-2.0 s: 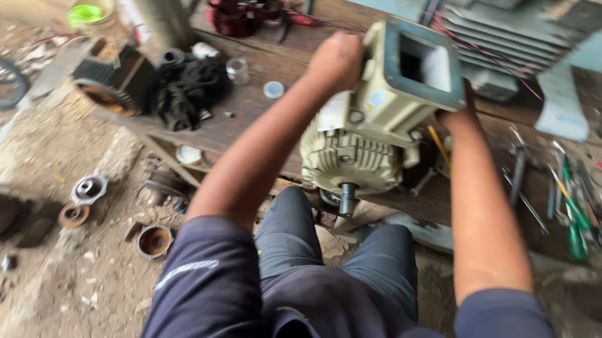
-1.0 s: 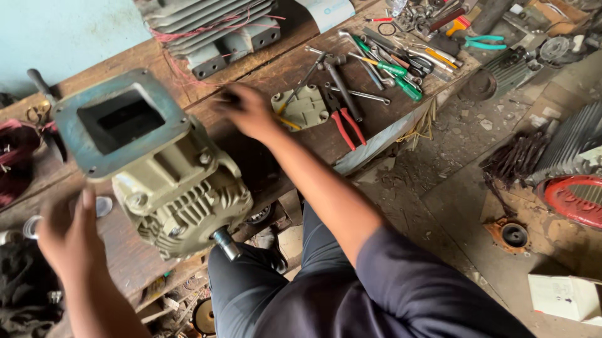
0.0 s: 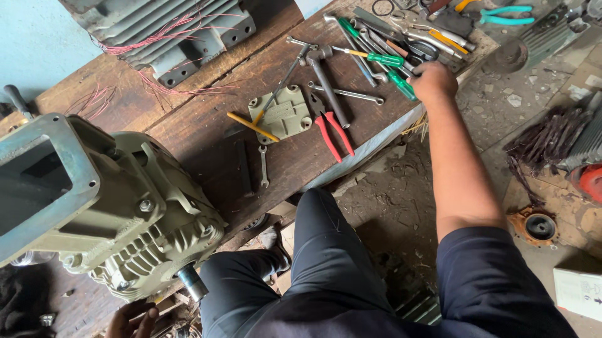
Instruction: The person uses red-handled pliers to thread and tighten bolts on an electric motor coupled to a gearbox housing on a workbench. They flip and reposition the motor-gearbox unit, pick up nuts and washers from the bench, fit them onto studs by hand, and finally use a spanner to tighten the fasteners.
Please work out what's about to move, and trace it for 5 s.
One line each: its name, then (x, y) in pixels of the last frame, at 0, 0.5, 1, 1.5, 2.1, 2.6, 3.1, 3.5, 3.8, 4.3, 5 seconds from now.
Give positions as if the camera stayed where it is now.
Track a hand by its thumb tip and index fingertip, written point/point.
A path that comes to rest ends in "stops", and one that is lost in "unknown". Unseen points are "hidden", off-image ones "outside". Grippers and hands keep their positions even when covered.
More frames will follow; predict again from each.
silver ring spanner: hidden (391, 54) (409, 54) (389, 158) (310, 262) (218, 135) (202, 126) (214, 130) (223, 167) (400, 132) (349, 78)
left hand: (154, 308)/(144, 301) (158, 314)/(151, 302) (164, 322)/(158, 308) (209, 295)/(193, 269) (260, 268)/(268, 252) (176, 250)/(133, 230) (178, 233)/(143, 194) (177, 226)/(148, 195) (188, 238)/(142, 202) (169, 323)/(122, 310) outside/(132, 324)
right hand: (404, 78)/(413, 70) (409, 70)/(413, 62) (425, 72)/(428, 67) (439, 192)/(439, 180) (353, 267)/(342, 263) (214, 150)/(202, 139) (205, 146)/(191, 141) (206, 155)/(196, 144) (210, 179)/(210, 166) (402, 138)/(402, 128) (366, 101)/(373, 91)

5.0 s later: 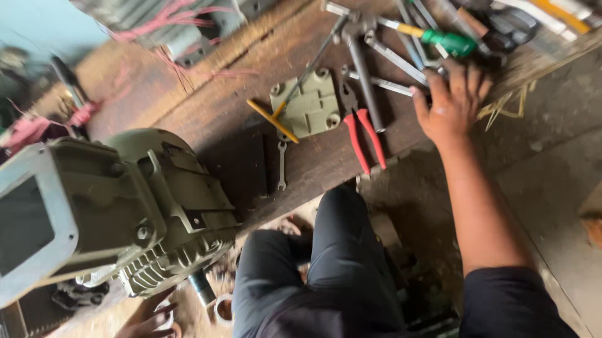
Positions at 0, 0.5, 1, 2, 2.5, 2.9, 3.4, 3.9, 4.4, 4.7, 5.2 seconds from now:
left hand: (172, 305)/(170, 283) (217, 305)/(224, 294) (284, 284)/(279, 277) outside outside outside outside outside outside outside outside
right hand: (415, 92)/(427, 79) (418, 95)/(429, 78) (402, 97)/(413, 74) outside outside outside outside outside outside outside outside

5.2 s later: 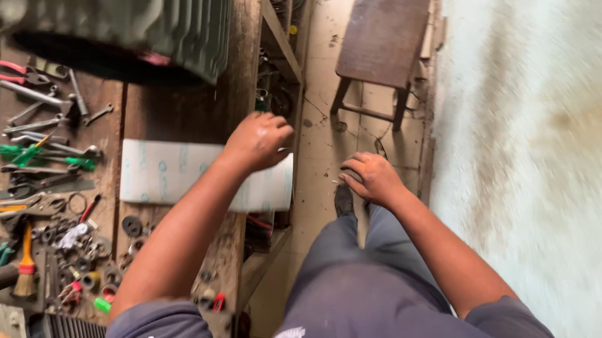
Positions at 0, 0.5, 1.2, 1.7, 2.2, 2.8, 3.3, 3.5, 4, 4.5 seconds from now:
left hand: (287, 158)/(285, 140) (270, 120)/(274, 110) (261, 143)/(268, 142) (259, 147)/(264, 147) (260, 136)/(266, 139) (259, 130)/(265, 132) (260, 129)/(266, 131) (261, 132)/(266, 134) (257, 133)/(265, 135) (265, 122)/(266, 110)
right hand: (341, 177)/(344, 166) (278, 80)/(278, 71) (251, 84)/(248, 73) (253, 78)/(254, 72) (254, 87)/(250, 75) (249, 90)/(250, 83) (246, 85)/(238, 77) (241, 91)/(240, 90) (240, 89)/(234, 87) (310, 93)/(306, 99)

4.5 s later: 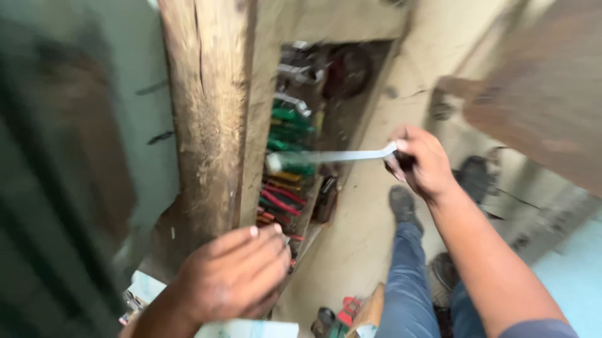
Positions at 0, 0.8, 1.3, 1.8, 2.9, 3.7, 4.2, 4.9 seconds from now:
long silver ring spanner: (337, 157) outside outside outside outside (73, 222) (26, 142) outside
left hand: (275, 277)/(282, 253) outside outside outside outside (89, 233)/(92, 228) (32, 155)/(36, 150) (49, 80)/(60, 77)
right hand: (402, 140)/(389, 146) outside outside outside outside/(114, 337) (59, 228)/(60, 227) (18, 150)/(18, 148) outside

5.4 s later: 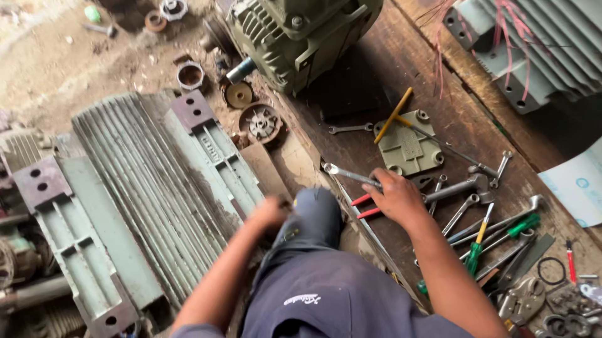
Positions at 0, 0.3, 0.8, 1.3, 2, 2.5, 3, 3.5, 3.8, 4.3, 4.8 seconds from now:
long silver ring spanner: (371, 182) (368, 173) (380, 198) (371, 187) (352, 164) (397, 81) (389, 82) (265, 125) (275, 109) (364, 125) (395, 73)
left hand: (292, 214)/(287, 206) (220, 188)/(183, 183) (190, 169)/(126, 181) (180, 148)/(204, 179) (204, 67)/(201, 51) (304, 65)/(329, 30) (295, 61)/(318, 38) (287, 81)/(303, 62) (273, 133)/(288, 131) (272, 69)/(288, 34) (296, 59)/(318, 33)
right hand: (365, 185)/(375, 178) (360, 178)/(372, 172) (367, 213)/(388, 193) (358, 224)/(380, 224) (346, 156)/(354, 165) (376, 73)/(410, 62) (360, 75)/(395, 78) (266, 123)/(266, 110) (271, 123)/(278, 116) (361, 137)/(360, 129) (372, 68)/(401, 61)

